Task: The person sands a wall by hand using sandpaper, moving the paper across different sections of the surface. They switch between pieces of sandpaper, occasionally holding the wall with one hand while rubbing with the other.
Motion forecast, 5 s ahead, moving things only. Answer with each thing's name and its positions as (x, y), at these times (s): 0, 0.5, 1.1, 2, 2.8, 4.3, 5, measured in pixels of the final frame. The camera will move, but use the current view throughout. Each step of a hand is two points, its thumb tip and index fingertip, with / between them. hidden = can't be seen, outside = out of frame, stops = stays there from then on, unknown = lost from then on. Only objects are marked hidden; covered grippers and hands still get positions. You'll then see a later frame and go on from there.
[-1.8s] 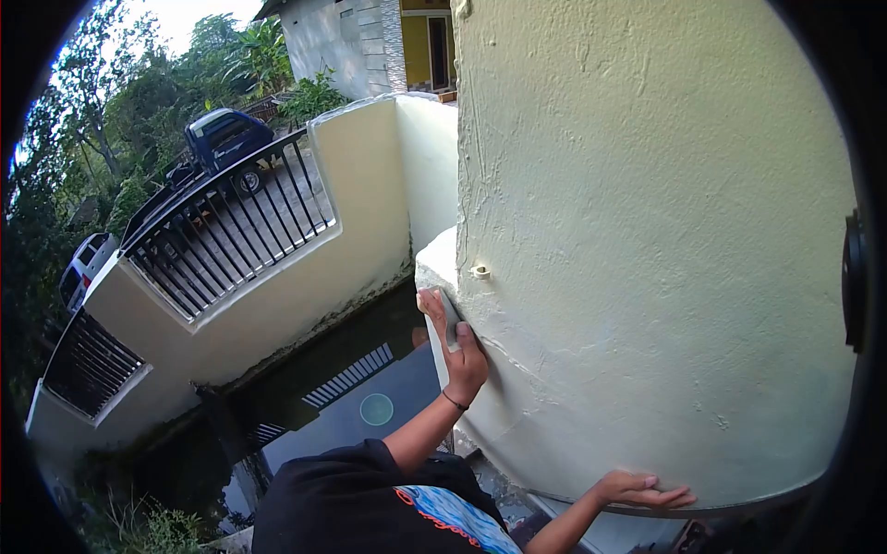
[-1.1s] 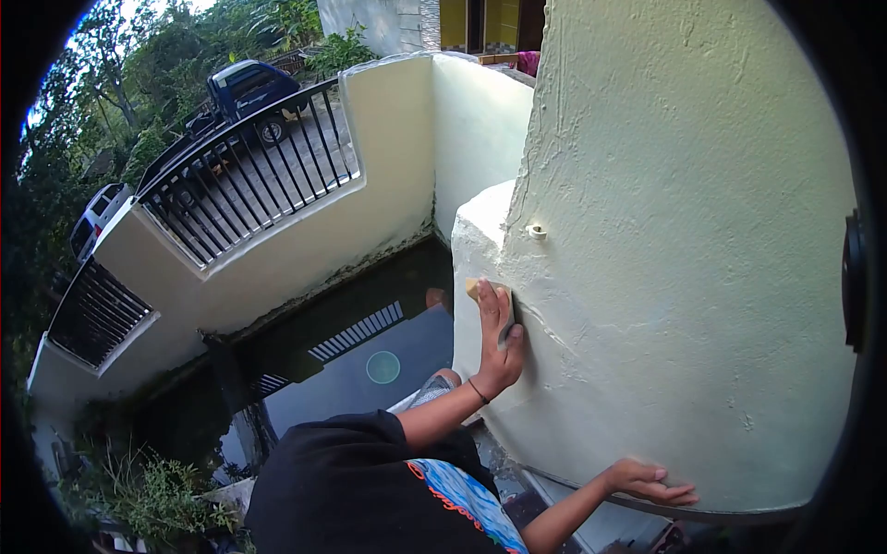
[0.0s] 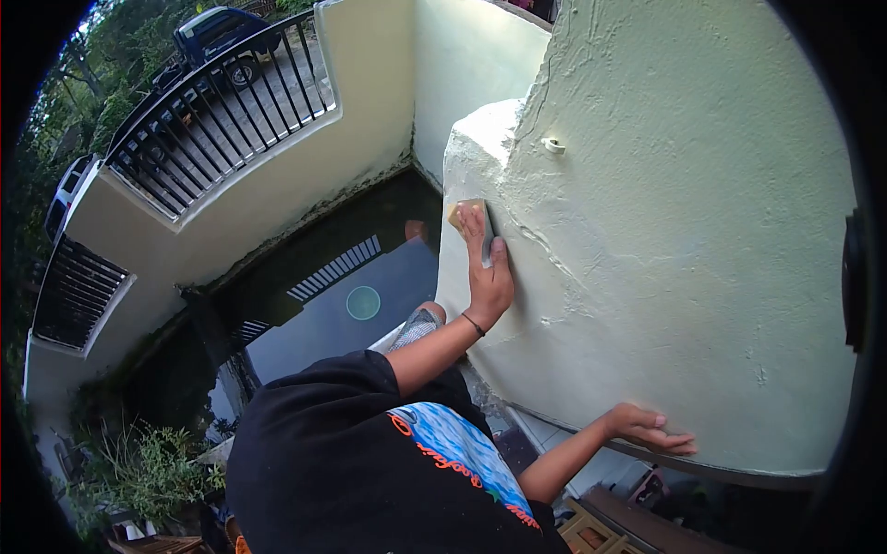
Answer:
grey sandpaper sheet with tan backing: (474, 226) (485, 247) (463, 180) (472, 175) (470, 178) (564, 394) (617, 436)
left hand: (504, 241)/(474, 208) (504, 256)/(478, 224) (491, 194)/(463, 159) (499, 194)/(472, 153) (489, 189)/(464, 154) (567, 391)/(560, 393) (539, 360)/(532, 354)

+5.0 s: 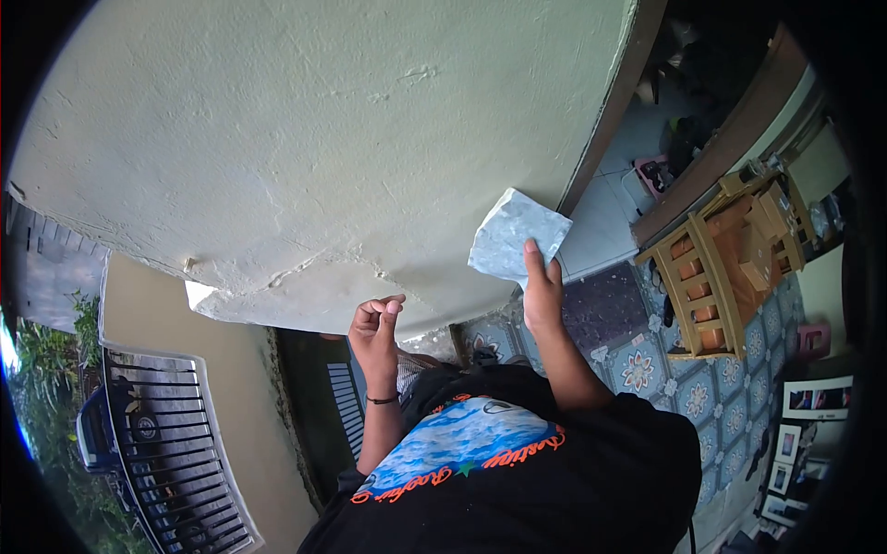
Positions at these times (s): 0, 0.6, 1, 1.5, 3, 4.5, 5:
grey sandpaper sheet with tan backing: (517, 237) (523, 196) (553, 174) hidden (541, 184) (539, 164) (505, 179)
left hand: (396, 304)/(390, 309) (237, 325)/(238, 313) (199, 294)/(189, 283) (202, 297)/(195, 280) stops
right hand: (532, 244)/(525, 232) (507, 207)/(541, 182) (535, 188)/(567, 168) unknown

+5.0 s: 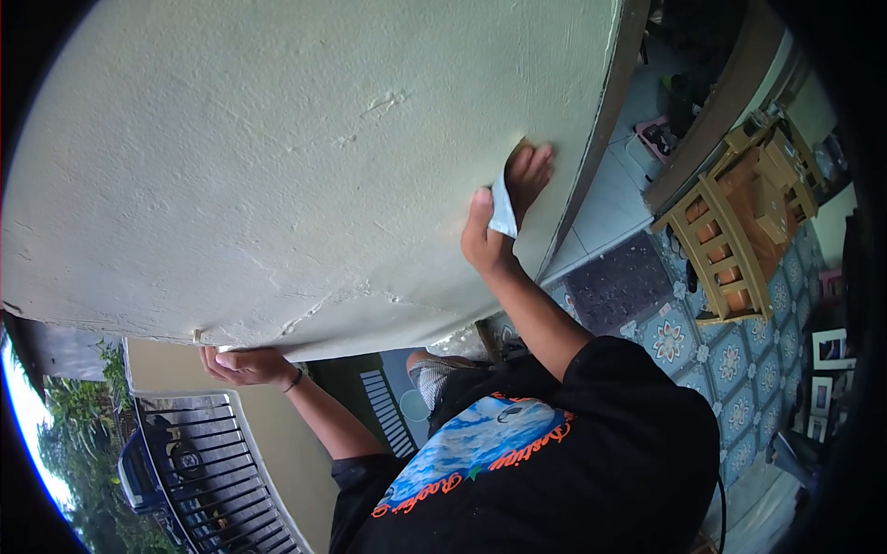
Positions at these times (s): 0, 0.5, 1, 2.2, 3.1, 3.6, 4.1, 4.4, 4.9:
grey sandpaper sheet with tan backing: (507, 190) (432, 268) (429, 289) (464, 219) (472, 225) (529, 172) (533, 138) (489, 215) (527, 159)
right hand: (481, 192)/(528, 149) (429, 271)/(439, 239) (424, 297)/(432, 262) (441, 235)/(479, 192) (456, 238)/(482, 190) (493, 172)/(546, 129) (486, 152)/(543, 98) (455, 211)/(499, 162) (482, 155)/(545, 114)

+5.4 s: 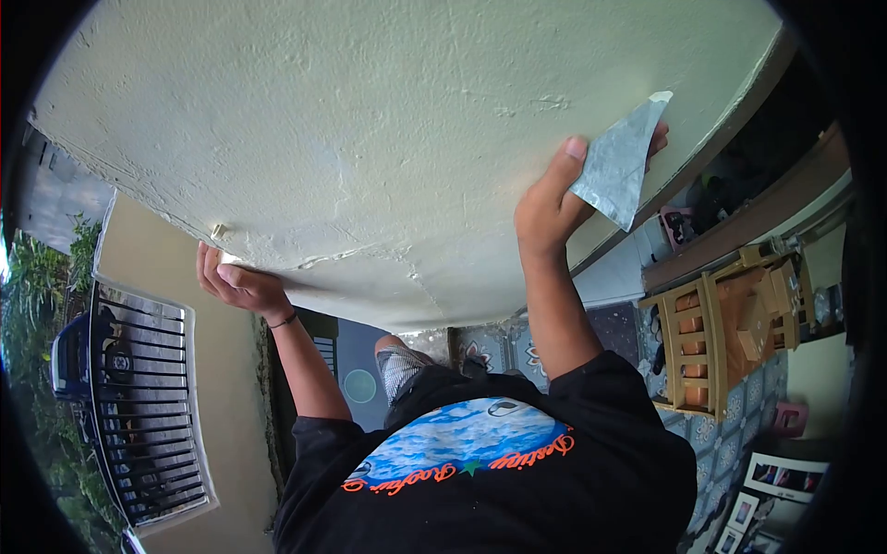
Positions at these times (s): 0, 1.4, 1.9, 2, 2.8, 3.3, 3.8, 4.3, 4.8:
grey sandpaper sheet with tan backing: (621, 163) (484, 185) (547, 198) (641, 161) (490, 271) (516, 267) (582, 247) (562, 240) (489, 249)
right hand: (576, 144)/(647, 124) (480, 191)/(483, 144) (523, 203)/(545, 155) (600, 152)/(652, 115) (486, 269)/(512, 245) (508, 261)/(540, 242) (561, 235)/(599, 213) (544, 216)/(600, 202) (472, 246)/(499, 217)

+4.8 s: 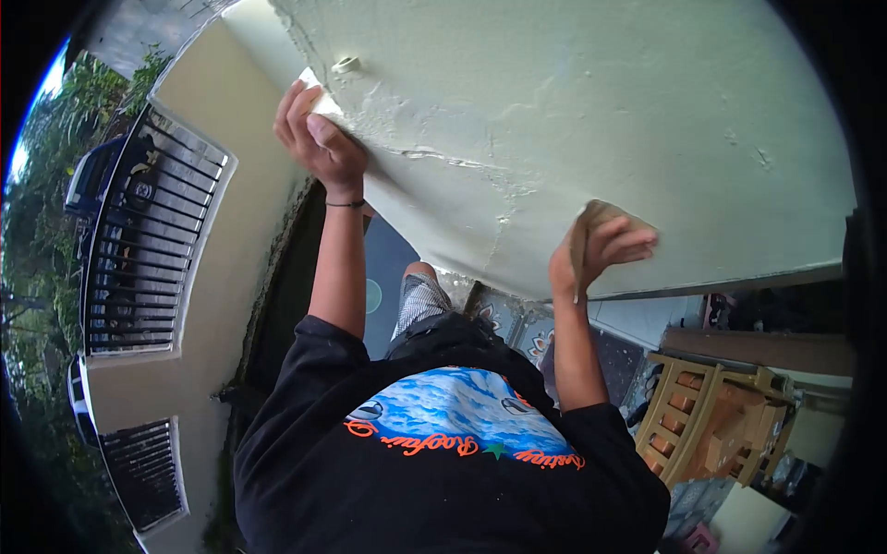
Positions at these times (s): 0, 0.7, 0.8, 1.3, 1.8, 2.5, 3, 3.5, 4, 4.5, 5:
grey sandpaper sheet with tan backing: (600, 235) (645, 265) (585, 256) (586, 244) (572, 241) (532, 267) (488, 314) (488, 314) (489, 309) (519, 329) (711, 310)
left hand: (319, 117)/(321, 91) (314, 120)/(313, 101) (315, 123)/(314, 103) (317, 121)/(314, 99) (317, 116)/(313, 94) (323, 120)/(322, 92) (323, 115)/(324, 93) (450, 97)/(438, 77) (517, 131)/(510, 114) (340, 87)/(320, 74) (311, 118)/(312, 95)
right hand: (583, 223)/(627, 212) (629, 227)/(673, 234) (572, 245)/(607, 238) (576, 232)/(622, 225) (571, 231)/(609, 216) (603, 231)/(661, 222) (593, 296)/(622, 281) (508, 356)/(501, 357) (501, 316)/(499, 317) (548, 346)/(552, 336) (706, 334)/(719, 326)

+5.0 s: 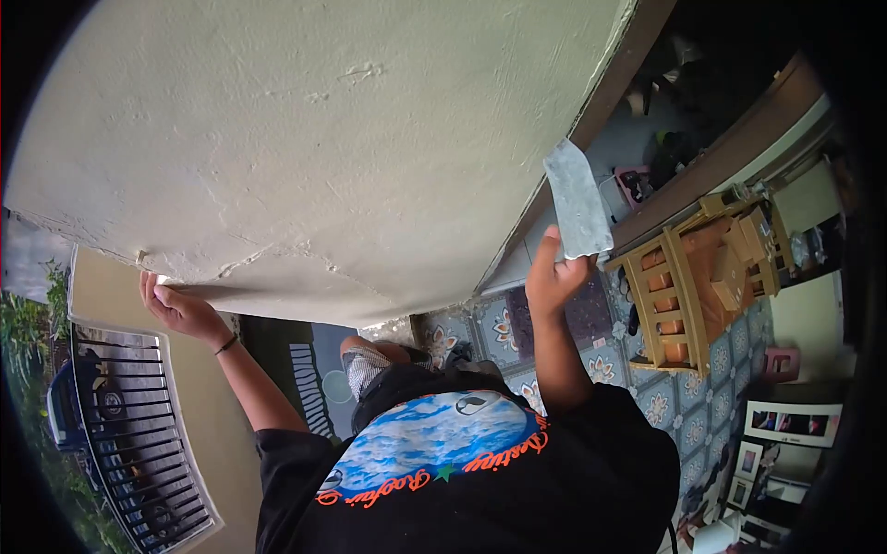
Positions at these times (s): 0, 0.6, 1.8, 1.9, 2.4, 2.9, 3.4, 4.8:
grey sandpaper sheet with tan backing: (578, 201) (518, 47) (515, 41) outside (592, 72) (481, 109) (464, 308) (254, 321)
left hand: (158, 292)/(154, 275) (168, 291)/(154, 272) (167, 290)/(154, 273) (169, 288)/(154, 273) (174, 289)/(158, 271) (172, 289)/(155, 273) (301, 343)/(307, 344) (238, 364)/(245, 350)
right hand: (555, 230)/(565, 213) (412, 78)/(487, 11) (418, 62)/outside (395, 20)/outside (491, 80)/(541, 49) (381, 139)/(382, 78) (449, 321)/(449, 318) (524, 247)/(537, 224)

